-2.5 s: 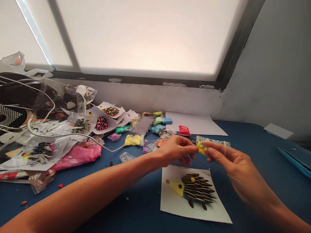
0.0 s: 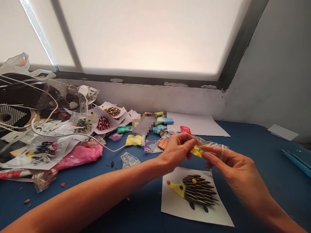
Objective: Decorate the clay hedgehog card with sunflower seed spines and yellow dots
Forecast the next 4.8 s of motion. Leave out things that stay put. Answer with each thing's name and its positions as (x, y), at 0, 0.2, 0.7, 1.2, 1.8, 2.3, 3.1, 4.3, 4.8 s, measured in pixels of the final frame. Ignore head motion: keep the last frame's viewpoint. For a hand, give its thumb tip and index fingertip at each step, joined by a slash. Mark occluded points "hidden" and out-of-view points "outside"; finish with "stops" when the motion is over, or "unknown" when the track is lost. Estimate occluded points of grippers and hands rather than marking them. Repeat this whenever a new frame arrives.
small clear zip bag: (210, 148) (210, 148) (204, 152) (208, 153) (218, 145) (215, 147) (212, 144) (212, 142) (207, 143)
yellow clay lump: (197, 151) (198, 152) (193, 159) (198, 155) (205, 150) (202, 151) (200, 149) (202, 145) (200, 142)
left hand: (199, 140)/(200, 146) (201, 142)/(200, 147) (204, 143)/(199, 151) (210, 143)/(201, 151) (207, 144)/(202, 150) (205, 142)/(198, 145) (198, 136)/(193, 139) (201, 147)/(194, 137) (198, 139)/(192, 134)
right hand: (203, 153)/(201, 150) (204, 152)/(201, 149) (200, 156)/(193, 155) (195, 159)/(186, 161) (205, 151)/(203, 153) (201, 153)/(197, 152) (202, 153)/(197, 146) (209, 148)/(201, 145) (216, 146)/(206, 147)

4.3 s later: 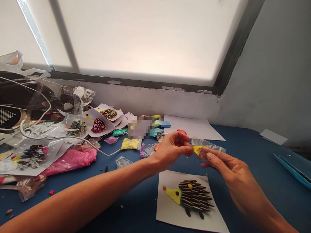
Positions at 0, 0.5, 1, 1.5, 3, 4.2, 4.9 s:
small clear zip bag: (207, 146) (203, 148) (203, 148) (201, 148) (200, 151) (202, 153) (183, 145)
yellow clay lump: (197, 150) (195, 146) (198, 150) (195, 147) (195, 155) (199, 155) (210, 150)
left hand: (197, 151)/(190, 142) (194, 143)/(188, 138) (199, 146)/(193, 141) (198, 143)/(189, 143) (201, 148)/(192, 152) (199, 147)/(197, 148) (179, 138)/(179, 138)
right hand: (205, 152)/(197, 149) (211, 151)/(202, 151) (205, 155)/(207, 158) (209, 151)/(215, 156) (203, 157)/(201, 157) (202, 158)/(202, 162) (212, 149)/(209, 149)

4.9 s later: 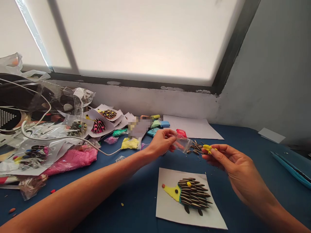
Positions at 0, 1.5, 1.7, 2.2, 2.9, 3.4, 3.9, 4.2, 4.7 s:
small clear zip bag: (182, 144) hidden hidden (174, 139) stops
yellow clay lump: (207, 149) (189, 151) (191, 154) (196, 160) hidden hidden hidden hidden hidden
left hand: (178, 138)/(178, 137) (199, 154)/(197, 152) (197, 153)/(196, 151) (205, 155)/(203, 165) (206, 158)/(202, 162) (209, 155)/(197, 164) (210, 158)/(199, 163) (204, 156)/(202, 163) (201, 160)/(199, 167)
right hand: (209, 147)/(208, 147) (202, 158)/(200, 162) (201, 154)/(199, 162) (195, 162)/(203, 174) (200, 162)/(196, 160) (201, 161)/(196, 159) (201, 162)/(197, 161) (201, 160)/(198, 161) (201, 163)/(203, 170)

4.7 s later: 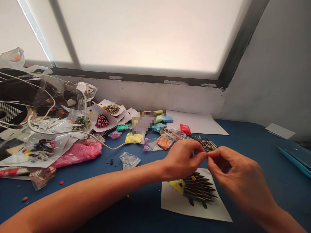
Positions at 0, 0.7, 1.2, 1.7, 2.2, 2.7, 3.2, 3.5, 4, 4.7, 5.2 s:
small yellow clay ball: hidden hidden hidden hidden hidden hidden hidden (213, 170) (211, 176) (207, 179) (204, 181)
left hand: (207, 155)/(204, 162) (188, 147)/(190, 149) (195, 139)/(187, 147) (200, 148)/(195, 152) (197, 154)/(197, 158) (198, 157)/(199, 160) (200, 158)/(200, 162) (201, 161)/(202, 164) (203, 152)/(200, 160) stops
right hand: (208, 158)/(209, 165) (215, 158)/(215, 164) (213, 157)/(217, 169) (213, 155)/(212, 165) (211, 156)/(218, 172) (210, 162)/(209, 173) (211, 162)/(209, 175) (210, 169)/(204, 173) (207, 172)/(209, 182) (203, 175)/(201, 185) (204, 176)/(206, 186)

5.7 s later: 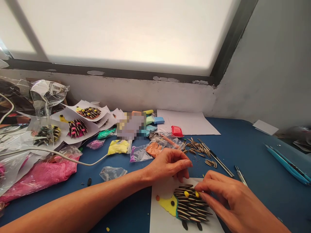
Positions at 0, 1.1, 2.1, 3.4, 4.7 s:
left hand: (194, 163)/(191, 170) (195, 163)/(191, 170) (195, 162)/(190, 170) (193, 162)/(190, 169) (209, 166)/(209, 166)
right hand: (198, 191)/(196, 201) (200, 189)/(196, 198) (200, 194)/(197, 199) (207, 192)/(192, 198) (196, 176)/(188, 176)

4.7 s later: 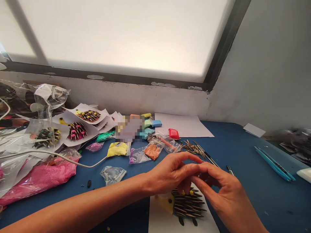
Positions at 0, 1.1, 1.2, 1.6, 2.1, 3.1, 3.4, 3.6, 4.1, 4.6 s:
small yellow clay ball: hidden (217, 161) (224, 158) (216, 170) (205, 186) (218, 176) (214, 178) (212, 179) (207, 182) (202, 184)
left hand: (202, 164)/(203, 165) (193, 159)/(189, 167) (187, 153)/(188, 156) (192, 159)/(185, 160) (189, 161)/(180, 164) (184, 161)/(183, 165) stops
right hand: (191, 173)/(184, 174) (215, 162)/(215, 166) (222, 158)/(219, 158) (202, 176)/(202, 181) (197, 185)/(203, 196) (204, 176)/(211, 187) (203, 174)/(202, 178) (204, 171)/(213, 187) (203, 178)/(208, 190) (198, 185)/(195, 187)

